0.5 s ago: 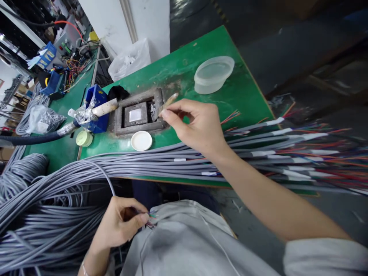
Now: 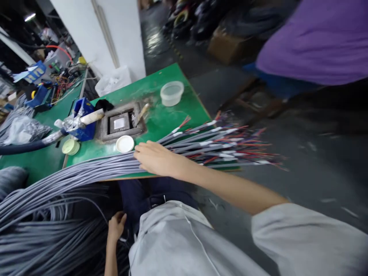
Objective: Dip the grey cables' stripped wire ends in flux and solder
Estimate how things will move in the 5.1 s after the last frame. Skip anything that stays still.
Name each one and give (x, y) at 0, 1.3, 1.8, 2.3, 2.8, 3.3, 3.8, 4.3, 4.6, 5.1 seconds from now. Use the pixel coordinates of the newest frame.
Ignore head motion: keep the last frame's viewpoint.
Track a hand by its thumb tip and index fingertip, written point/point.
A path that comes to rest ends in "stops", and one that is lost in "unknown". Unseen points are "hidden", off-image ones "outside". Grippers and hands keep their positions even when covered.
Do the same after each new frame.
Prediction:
grey cable with stripped coloured wires: hidden hidden hidden hidden (67, 179) (112, 138) stops

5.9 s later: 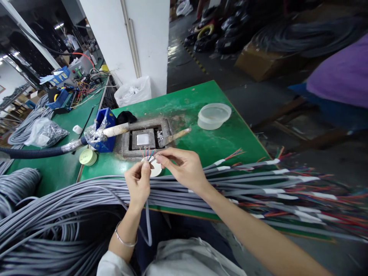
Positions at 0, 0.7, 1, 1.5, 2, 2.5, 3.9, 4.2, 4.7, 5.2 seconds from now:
grey cable with stripped coloured wires: (147, 163) (146, 163) (147, 163) (155, 169) (151, 166) (151, 168) (152, 168) (143, 167) (145, 161) (138, 147)
left hand: (149, 161)/(153, 170) (149, 159)/(148, 173) (151, 161)/(154, 170) (161, 171)/(158, 163) (153, 167)/(156, 162) (152, 166)/(158, 167) (156, 165)/(161, 176) (149, 158)/(149, 164) (151, 162)/(149, 166) (141, 146)/(141, 151)
right hand: (155, 156)/(154, 160) (155, 159)/(154, 161) (153, 162)/(154, 164) (154, 162)/(154, 164) (157, 159)/(157, 163) (159, 159)/(157, 163) (157, 158)/(154, 162) (157, 157)/(155, 163) (172, 143)/(170, 148) (172, 144)/(170, 148)

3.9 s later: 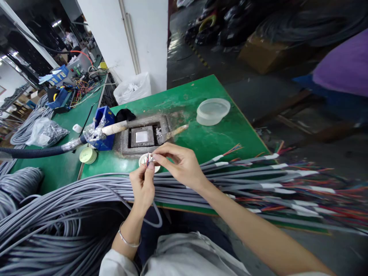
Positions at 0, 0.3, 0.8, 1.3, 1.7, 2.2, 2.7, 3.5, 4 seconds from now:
grey cable with stripped coloured wires: (148, 165) (140, 164) (144, 158) (136, 144) (138, 134) (141, 134) (142, 134) (141, 156) (139, 157)
left hand: (152, 162)/(158, 173) (146, 155)/(146, 161) (149, 159)/(148, 163) (139, 143)/(139, 149) (140, 134)/(140, 137) (141, 133)/(142, 138) (141, 133)/(143, 139) (145, 156)/(145, 156) (146, 157)/(143, 159)
right hand: (153, 155)/(151, 159) (153, 155)/(152, 160) (168, 141)/(166, 145) (168, 141)/(166, 146) (172, 138)/(170, 142) (174, 137)/(173, 142) stops

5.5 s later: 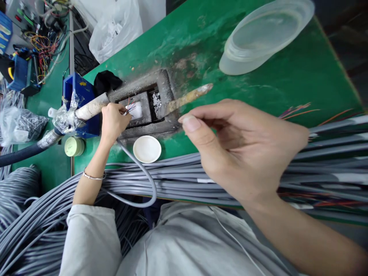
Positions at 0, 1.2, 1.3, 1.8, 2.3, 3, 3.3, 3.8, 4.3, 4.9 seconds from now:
grey cable with stripped coloured wires: (124, 113) (133, 171) (137, 170) (140, 172) (143, 172) (136, 172) (139, 177) (123, 183) (135, 176) (131, 178)
left hand: (127, 116)/(128, 115) (146, 174)/(140, 162) (141, 177)/(142, 160) (151, 181)/(136, 172) (150, 178)/(148, 160) (135, 166)/(139, 166) (144, 171)/(147, 171) (119, 191)/(128, 179) (140, 167)/(144, 167) (130, 173)/(135, 172)
right hand: (185, 121)/(180, 132) (143, 161)/(136, 162) (145, 159)/(137, 162) (143, 159)/(142, 163) (146, 163)/(150, 175) (148, 168)/(148, 178) (139, 166)/(143, 165) (132, 184)/(138, 178) (144, 164)/(150, 179) (141, 166)/(143, 173)

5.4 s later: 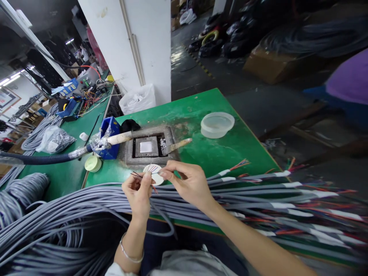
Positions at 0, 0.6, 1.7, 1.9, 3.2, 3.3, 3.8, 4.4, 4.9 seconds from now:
grey cable with stripped coloured wires: (148, 176) (149, 177) (145, 167) (145, 164) (145, 144) (144, 141) (146, 145) (146, 147) (149, 143)
left hand: (148, 172)/(149, 179) (152, 173)/(152, 182) (148, 169)/(149, 173) (147, 165)/(145, 169) (143, 144)/(146, 146) (145, 141)/(145, 144) (154, 147)/(148, 152) (154, 148)/(148, 154) (147, 143)/(149, 144)
right hand: (159, 169)/(161, 180) (159, 168)/(159, 175) (174, 156)/(172, 163) (176, 156)/(175, 163) (190, 149)/(189, 156) (191, 149)/(190, 155) (188, 149)/(187, 157) (187, 149)/(187, 157) (191, 148)/(190, 155)

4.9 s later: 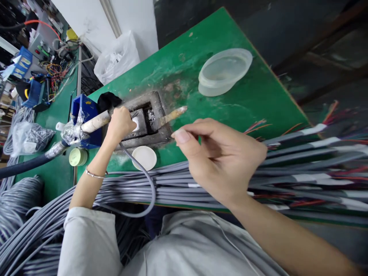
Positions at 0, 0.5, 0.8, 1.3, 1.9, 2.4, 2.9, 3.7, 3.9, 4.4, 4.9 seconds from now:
grey cable with stripped coloured wires: (130, 124) (133, 123) (126, 120) (118, 153) (124, 163) (127, 167) (130, 173) (125, 179) (126, 183) (129, 178) (133, 181)
left hand: (127, 125)/(130, 125) (130, 123)/(132, 120) (129, 122)/(127, 126) (132, 145)/(126, 158) (129, 152)/(130, 159) (132, 167)/(131, 163) (143, 166)/(142, 167) (135, 172)/(136, 181) (139, 181)/(139, 184) (135, 173)/(136, 172) (145, 174)/(142, 178)
right hand: (176, 133)/(175, 146) (176, 132)/(177, 144) (175, 132)/(176, 144) (166, 140)/(167, 150) (146, 156)/(143, 158) (140, 160)/(138, 164) (143, 156)/(145, 163) (144, 165)/(132, 169) (156, 149)/(146, 156) (137, 165)/(140, 171) (144, 165)/(147, 174)

